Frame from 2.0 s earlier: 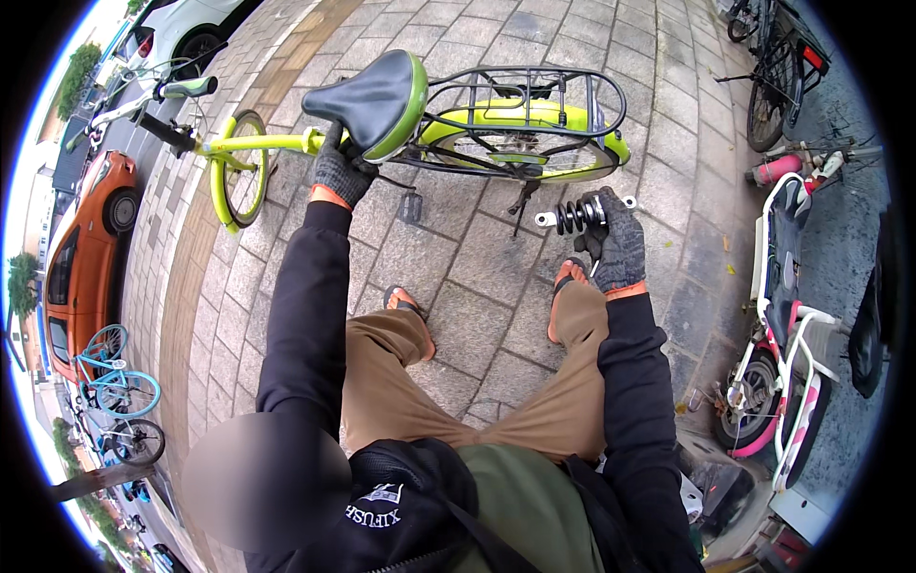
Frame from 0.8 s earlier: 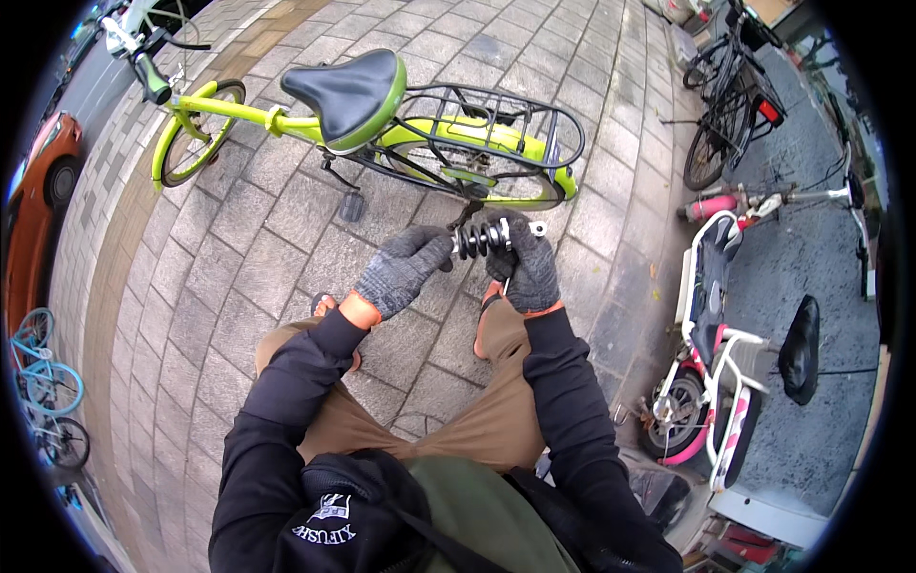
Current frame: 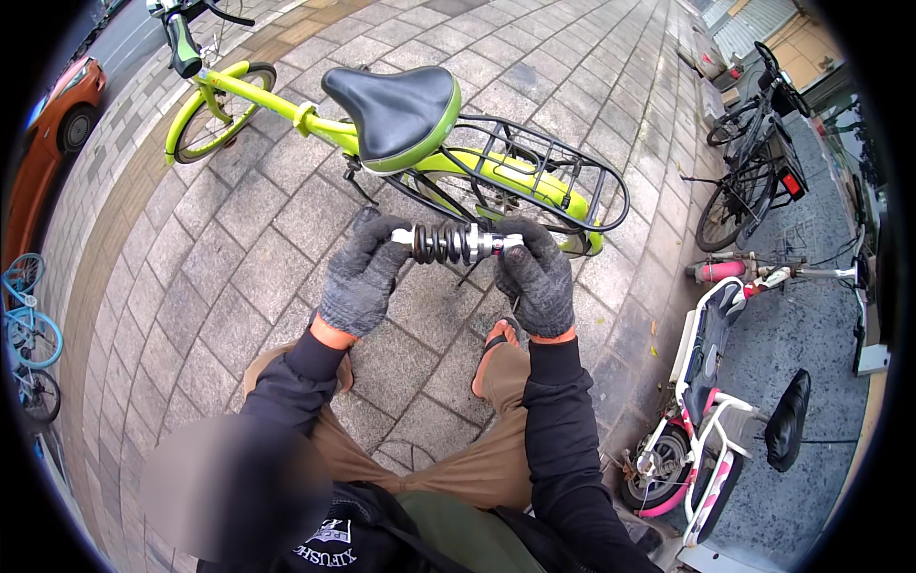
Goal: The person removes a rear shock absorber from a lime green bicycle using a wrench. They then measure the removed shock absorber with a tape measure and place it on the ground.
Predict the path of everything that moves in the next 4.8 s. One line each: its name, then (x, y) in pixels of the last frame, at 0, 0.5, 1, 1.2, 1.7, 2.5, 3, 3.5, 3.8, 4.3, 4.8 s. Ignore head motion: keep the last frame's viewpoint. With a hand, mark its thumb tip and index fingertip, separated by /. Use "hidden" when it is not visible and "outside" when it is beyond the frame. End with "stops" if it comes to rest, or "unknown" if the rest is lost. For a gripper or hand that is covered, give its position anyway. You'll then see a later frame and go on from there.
coil spring shock absorber: (457, 242) (446, 247) (451, 250) (451, 250) (451, 250) (451, 251) (451, 251) (452, 251) (444, 253) stops
small metal wrench: (515, 302) (507, 304) (507, 305) (507, 305) (509, 305) (508, 307) (509, 306) (508, 307) (502, 310) stops
left hand: (403, 246)/(405, 232) (401, 259)/(398, 234) (405, 268)/(404, 240) (406, 267)/(404, 240) (404, 266)/(400, 239) (404, 266)/(401, 242) (405, 268)/(400, 242) (412, 271)/(403, 238) (433, 286)/(419, 236) (428, 280)/(415, 236) (426, 281)/(411, 232)
right hand: (512, 247)/(504, 227) (508, 243)/(495, 227) (512, 244)/(498, 229) (510, 245)/(498, 230) (510, 247)/(498, 230) (507, 250)/(495, 234) (507, 248)/(496, 231) (509, 243)/(497, 232) (500, 244)/(488, 234) (498, 244)/(483, 235) (496, 241)/(479, 231)

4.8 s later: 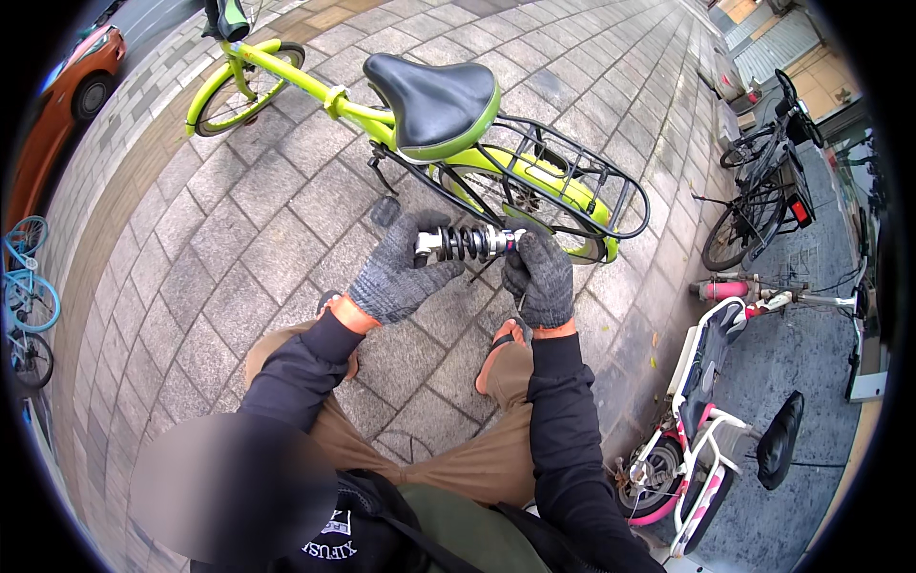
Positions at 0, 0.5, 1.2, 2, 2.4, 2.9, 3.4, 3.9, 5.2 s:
coil spring shock absorber: (469, 242) (472, 241) (472, 242) (472, 241) (469, 248) (469, 252) (469, 244) (466, 235) (463, 182)
left hand: (456, 272)/(445, 222) (454, 273)/(445, 216) (462, 271)/(451, 216) (458, 269)/(452, 225) (453, 275)/(449, 226) (462, 287)/(456, 230) (453, 269)/(451, 220) (418, 225)/(424, 205) (436, 225)/(461, 209)
right hand: (526, 239)/(510, 228) (529, 240)/(514, 228) (528, 235)/(518, 224) (529, 230)/(516, 230) (486, 265)/(484, 233) (482, 276)/(479, 238) (483, 270)/(483, 238) (467, 267)/(485, 227) (492, 290)/(496, 278)

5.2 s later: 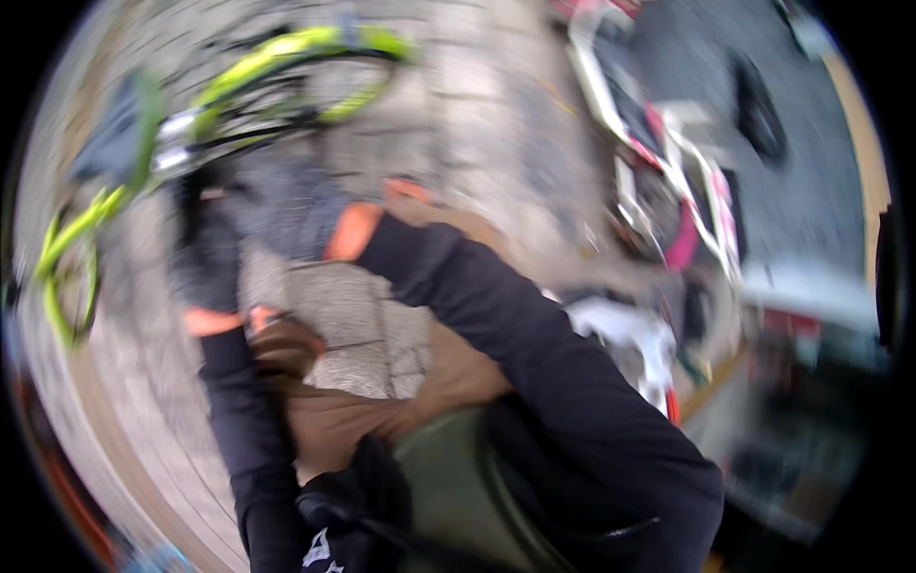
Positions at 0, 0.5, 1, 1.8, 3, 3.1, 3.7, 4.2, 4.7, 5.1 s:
coil spring shock absorber: (179, 155) (221, 145) (248, 152) (292, 183) (209, 198) (209, 198) (201, 191) (198, 190) (191, 188) (198, 189)
left hand: (193, 207)/(202, 170) (207, 178)/(221, 152) (214, 183)/(231, 165) (223, 196)/(257, 174) (154, 219)/(166, 182) (154, 219)/(166, 181) (146, 219)/(162, 180) (145, 216)/(159, 181) (144, 215)/(146, 185) (152, 212)/(153, 181)
right hand: (254, 208)/(254, 192) (557, 380)/(550, 387) (573, 375)/(568, 378) (546, 332)/(547, 308) (233, 230)/(230, 176) (230, 232)/(227, 174) (249, 211)/(254, 182) (245, 209)/(241, 152) (252, 170)/(258, 195) (252, 154)/(263, 199)

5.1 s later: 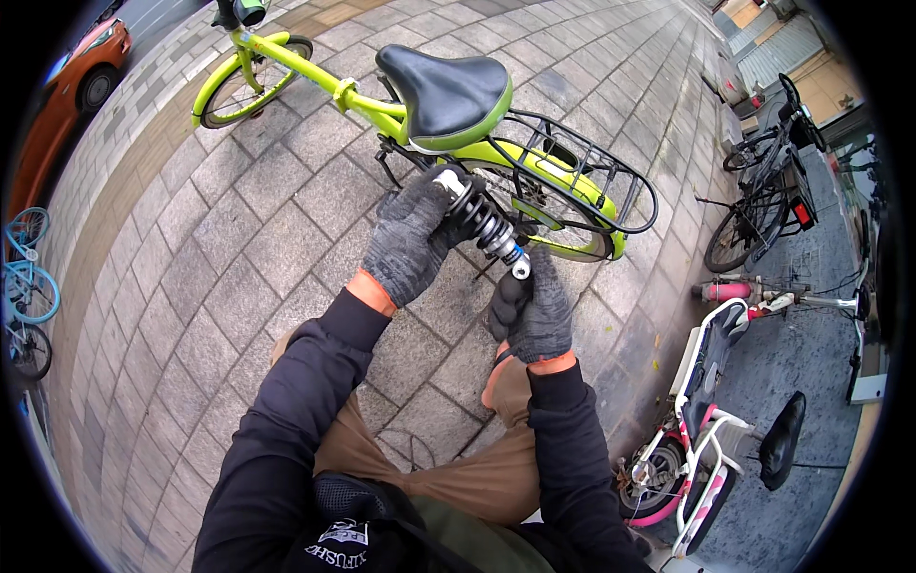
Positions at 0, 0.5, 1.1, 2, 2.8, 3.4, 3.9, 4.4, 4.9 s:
coil spring shock absorber: (485, 223) (483, 223) (487, 232) (488, 229) (488, 226) (492, 234) (503, 253) (496, 247) (497, 246)
left hand: (444, 191)/(457, 170) (444, 193)/(460, 174) (452, 200)/(465, 178) (450, 197)/(466, 179) (452, 198)/(466, 181) (463, 206)/(480, 192) (483, 232)/(490, 219) (464, 214)/(479, 206) (457, 208)/(467, 208)
right hand: (540, 253)/(508, 278) (526, 258)/(510, 264) (535, 261)/(503, 274) (525, 260)/(505, 267) (519, 266)/(507, 269) (512, 266)/(526, 241) (489, 263)/(515, 228) (490, 267)/(519, 234) (484, 266)/(512, 238)

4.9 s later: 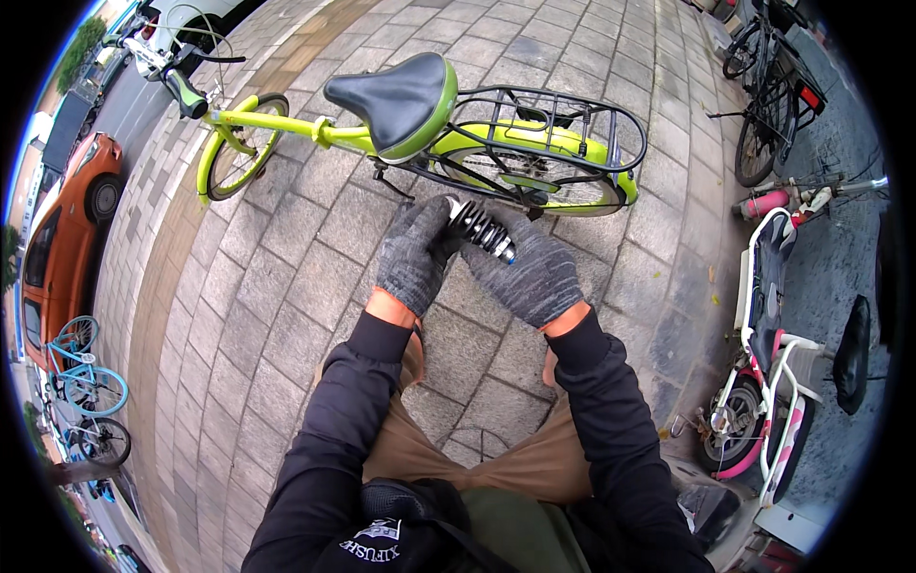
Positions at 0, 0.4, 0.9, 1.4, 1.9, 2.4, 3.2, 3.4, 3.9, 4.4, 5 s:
coil spring shock absorber: (482, 229) (468, 214) (476, 202) (479, 203) (478, 203) (479, 208) (485, 207) (482, 207) (487, 208) (497, 206) (497, 210)
left hand: (434, 206)/(447, 202) (411, 194)/(432, 192) (417, 195)/(432, 180) (422, 197)/(436, 175) (425, 196)/(430, 170) (427, 196)/(431, 176) (437, 199)/(435, 175) (434, 200)/(433, 173) (428, 197)/(442, 179) (437, 204)/(446, 177) (420, 196)/(437, 180)
right hand: (469, 253)/(495, 217) (501, 254)/(511, 217) (524, 231)/(524, 205) (532, 222)/(526, 204) (535, 220)/(526, 213) (542, 217)/(522, 216) (523, 227)/(517, 213) (526, 224)/(518, 215) (542, 219)/(527, 214) (537, 229)/(535, 202) (518, 236)/(519, 203)

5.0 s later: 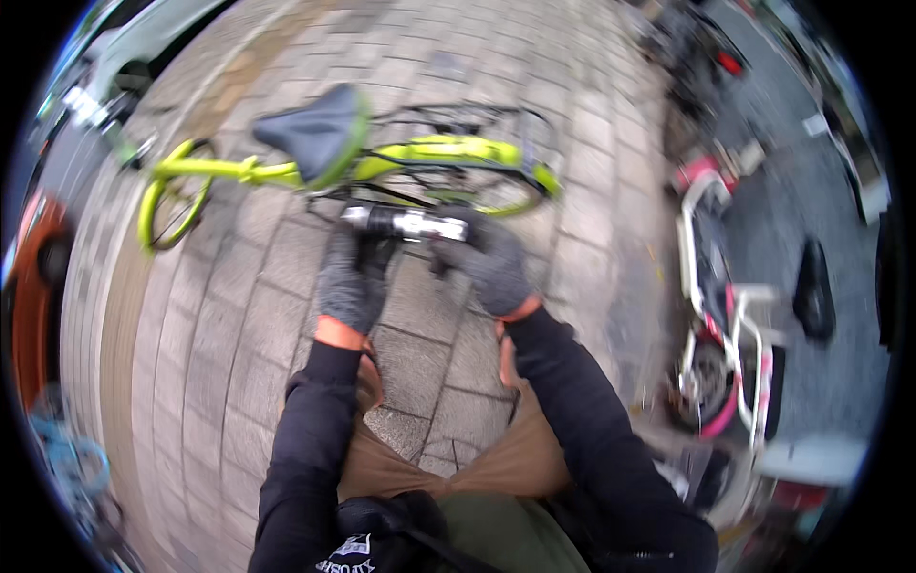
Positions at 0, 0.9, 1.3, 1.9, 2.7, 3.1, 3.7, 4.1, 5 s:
coil spring shock absorber: (405, 223) (423, 244) (467, 254) (487, 319) (429, 271) (438, 279) (445, 271) (450, 266) (355, 262)
blue and yellow tape measure: hidden (690, 479) (690, 479) (662, 444) (531, 298) (481, 292) (502, 305) (500, 301) (516, 295)
left hand: (334, 225)/(348, 207) (420, 204)/(438, 211) (451, 212)/(475, 217) (455, 263)/(498, 265) (391, 212)/(442, 225) (463, 264)/(459, 252) (475, 286)/(464, 257) (479, 287)/(472, 260) (364, 239)/(356, 220)
right hand: (426, 243)/(424, 213) (758, 536)/(768, 527) (706, 455)/(711, 452) (696, 459)/(707, 451) (553, 244)/(526, 245) (455, 262)/(454, 237) (474, 310)/(469, 255) (485, 334)/(476, 260) (506, 313)/(497, 289)

